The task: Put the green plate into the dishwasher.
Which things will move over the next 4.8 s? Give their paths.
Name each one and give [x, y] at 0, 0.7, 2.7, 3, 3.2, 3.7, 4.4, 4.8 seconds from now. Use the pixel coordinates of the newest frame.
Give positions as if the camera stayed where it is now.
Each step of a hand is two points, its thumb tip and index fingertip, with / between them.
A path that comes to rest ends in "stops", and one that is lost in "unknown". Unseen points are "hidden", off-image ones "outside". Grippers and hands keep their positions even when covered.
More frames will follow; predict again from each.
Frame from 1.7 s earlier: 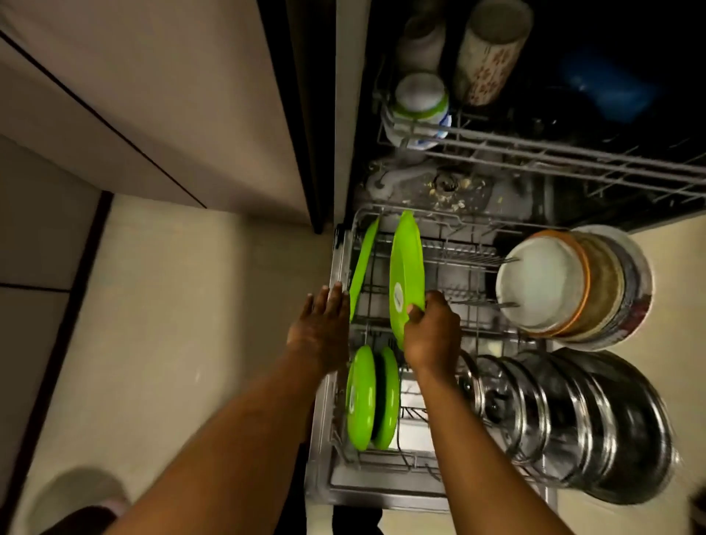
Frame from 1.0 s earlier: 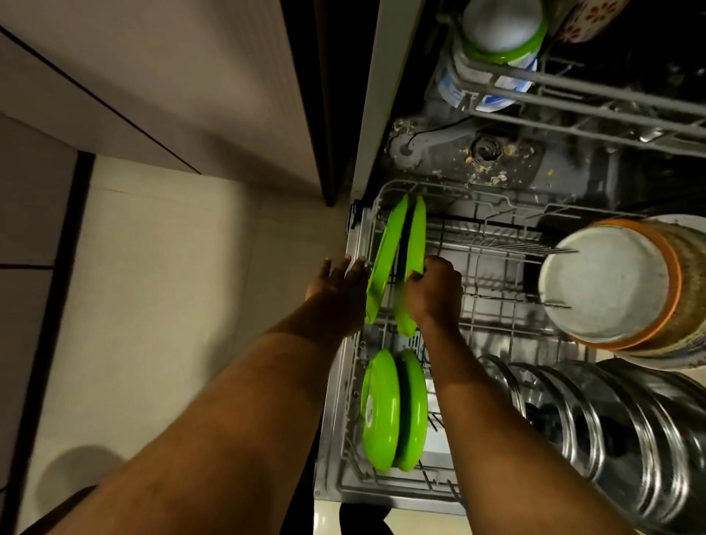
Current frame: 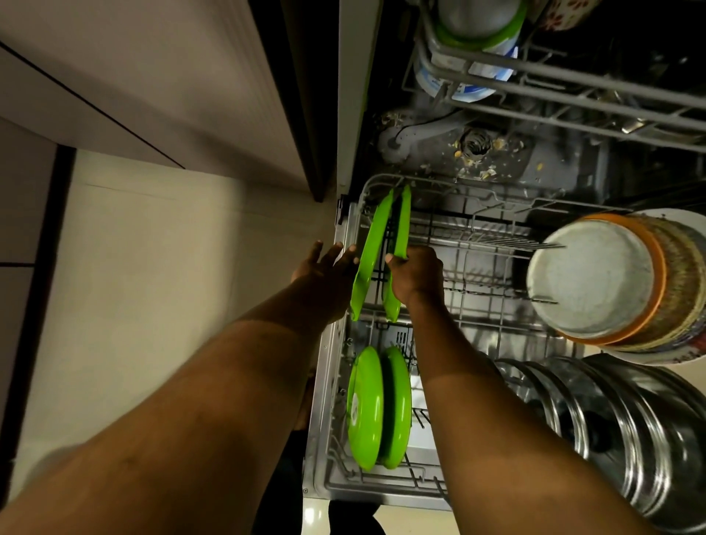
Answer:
green leaf-shaped plate: [398, 253] [392, 248] [396, 244] [402, 244] [404, 242] [405, 265] [488, 493] [488, 493]
green leaf-shaped plate: [372, 253] [373, 246] [380, 243] [384, 245] [383, 244] [385, 267] outside outside
right hand: [390, 254]/[394, 267] [367, 262]/[378, 257] [385, 271]/[394, 263] [395, 262]/[397, 259] [398, 261]/[398, 258] [402, 296]/[398, 283] [416, 412]/[450, 347] unknown

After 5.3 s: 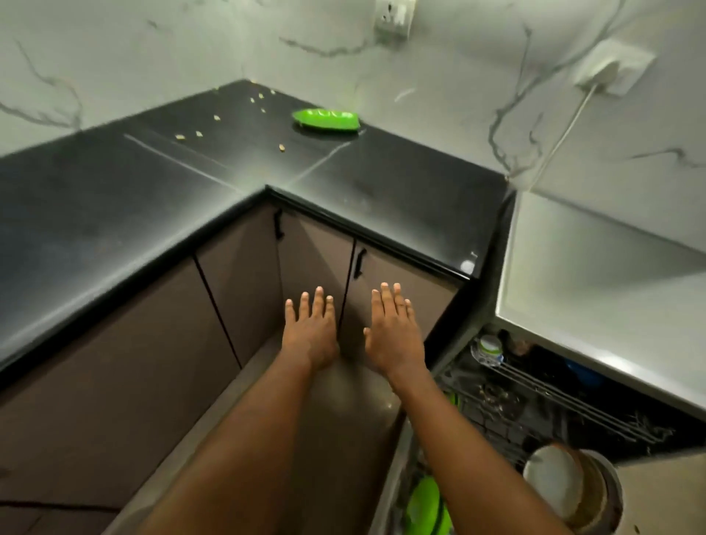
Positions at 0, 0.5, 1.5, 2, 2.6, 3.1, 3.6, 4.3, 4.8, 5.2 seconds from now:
green leaf-shaped plate: [327, 119] [327, 119] [327, 119] [327, 119] [325, 116] [330, 107] [351, 128] [351, 154] [340, 216] [366, 270]
left hand: [326, 328]/[321, 286] [249, 238]/[248, 201] [309, 158]/[302, 131] [305, 160]/[303, 131] [305, 165]/[304, 136] [304, 160]/[301, 130] [317, 158]/[308, 131] [297, 185]/[286, 152] [276, 256]/[267, 214] [301, 311]/[293, 263]
right hand: [360, 316]/[373, 276] [290, 224]/[303, 187] [333, 135]/[337, 112] [329, 123]/[332, 103] [331, 133]/[328, 127] [334, 117]/[332, 122] [354, 145]/[351, 140] [352, 185]/[348, 177] [339, 250]/[337, 244] [367, 318]/[366, 307]

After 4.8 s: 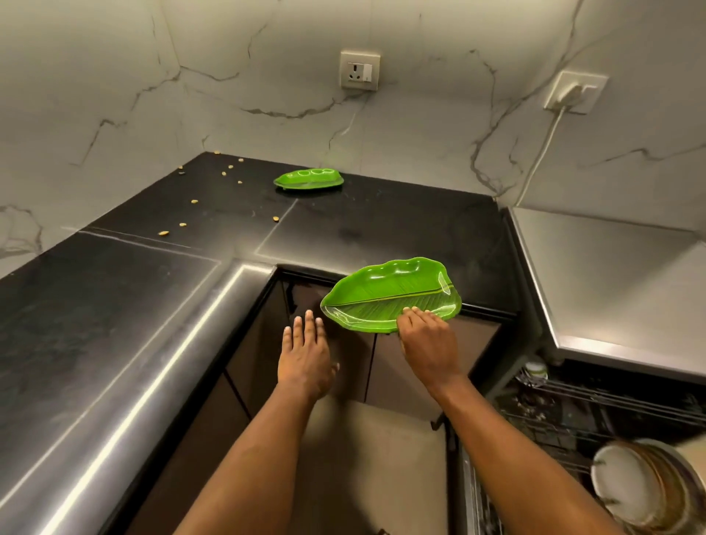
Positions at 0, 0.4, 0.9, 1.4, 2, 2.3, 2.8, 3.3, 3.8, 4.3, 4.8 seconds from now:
green leaf-shaped plate: [392, 295] [449, 352] [583, 457] [637, 493] [599, 467] [569, 477] [539, 456] [534, 460] [528, 461] [540, 456] hidden
left hand: [339, 358]/[316, 313] [399, 421]/[372, 366] [526, 530]/[494, 457] [571, 505]/[543, 445] [550, 493]/[531, 448] [527, 494]/[517, 452] [508, 490]/[498, 454] [505, 493]/[495, 457] [500, 497]/[494, 457] [509, 476]/[496, 442] [530, 470]/[500, 428]
right hand: [411, 336]/[407, 331] [474, 409]/[471, 398] outside/[620, 527] outside [615, 496]/[617, 499] [578, 487]/[577, 490] [542, 457]/[552, 464] [540, 460]/[539, 464] [522, 457]/[531, 465] [540, 467]/[544, 459] [578, 457]/[572, 424]

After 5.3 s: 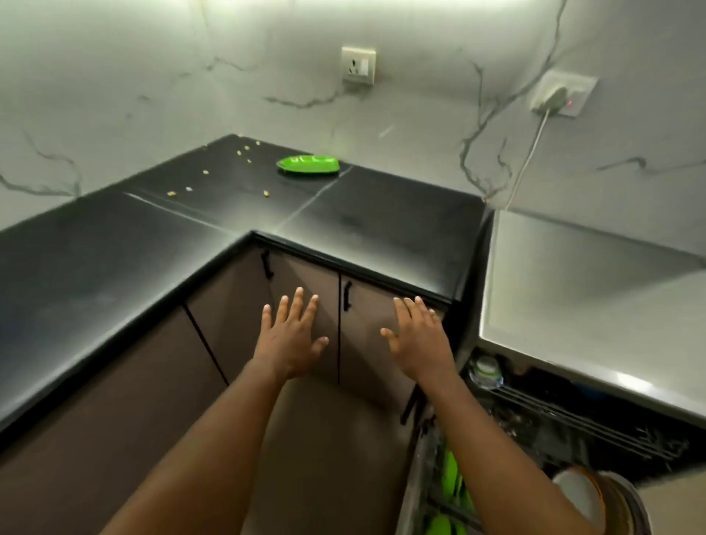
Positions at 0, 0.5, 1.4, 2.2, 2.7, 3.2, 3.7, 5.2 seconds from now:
green leaf-shaped plate: [309, 164] [309, 164] [309, 164] [309, 164] [306, 160] [314, 154] [327, 152] [376, 315]
left hand: [327, 333]/[312, 290] [219, 261]/[206, 222] [260, 199]/[246, 172] [273, 182]/[260, 161] [275, 191]/[264, 172] [275, 188]/[265, 165] [288, 178]/[274, 158] [299, 353]/[286, 298]
right hand: [383, 327]/[397, 295] [283, 252]/[299, 222] [300, 183]/[305, 160] [312, 166]/[307, 154] [314, 178]/[307, 172] [317, 161]/[312, 160] [332, 161]/[329, 167] [383, 360]/[375, 361]

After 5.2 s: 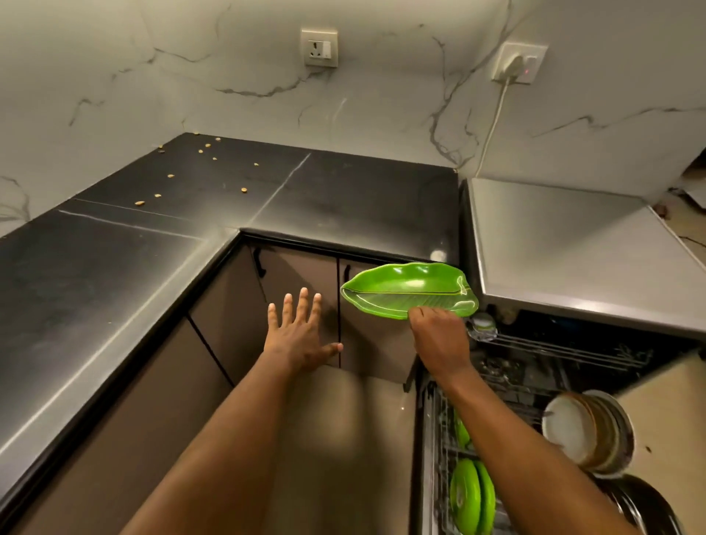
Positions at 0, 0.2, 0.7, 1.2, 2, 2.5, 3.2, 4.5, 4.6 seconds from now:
green leaf-shaped plate: [409, 291] [469, 327] [578, 405] [560, 412] [514, 423] [500, 404] [495, 410] [504, 416] [504, 416]
left hand: [342, 340]/[316, 290] [403, 377]/[373, 320] [506, 436]/[470, 372] [513, 429]/[484, 376] [478, 438]/[463, 403] [465, 434]/[455, 408] [459, 433]/[453, 405] [480, 454]/[472, 422] [486, 467]/[477, 433]
right hand: [425, 331]/[420, 333] [488, 385]/[483, 377] [604, 491]/[603, 470] [584, 451]/[576, 446] [516, 427]/[517, 426] [503, 407]/[503, 407] [499, 410]/[499, 409] [512, 442]/[519, 433] [518, 453]/[525, 442]

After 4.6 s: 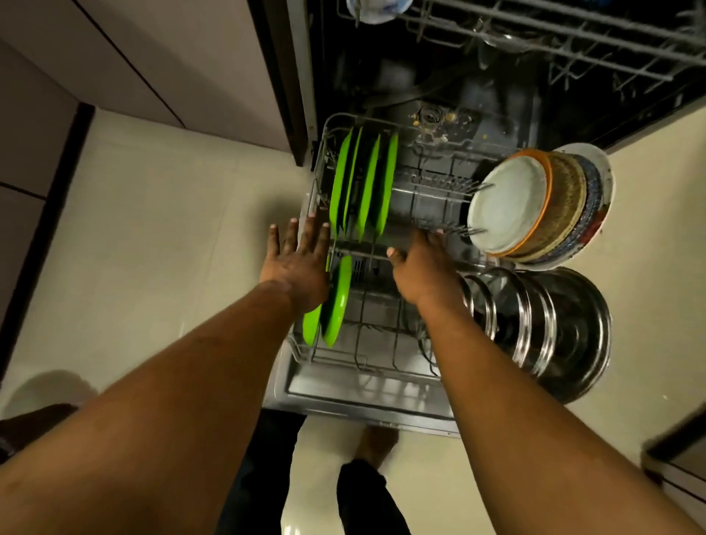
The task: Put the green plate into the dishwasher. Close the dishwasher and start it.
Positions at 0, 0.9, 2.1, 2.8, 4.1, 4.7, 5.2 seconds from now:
lower dishwasher wire rack: [419, 259] [419, 259] [437, 254] [445, 221] [449, 141] [454, 148] [452, 197]
left hand: [330, 268]/[325, 215] [370, 433]/[365, 386] [383, 320]/[377, 280] [393, 282]/[388, 236] [403, 183]/[404, 131] [404, 176]/[407, 129] [398, 283]/[403, 248]
right hand: [392, 246]/[414, 227] [443, 423]/[462, 388] [433, 330]/[467, 296] [443, 287]/[468, 247] [456, 185]/[483, 141] [456, 186]/[483, 141] [434, 285]/[458, 255]

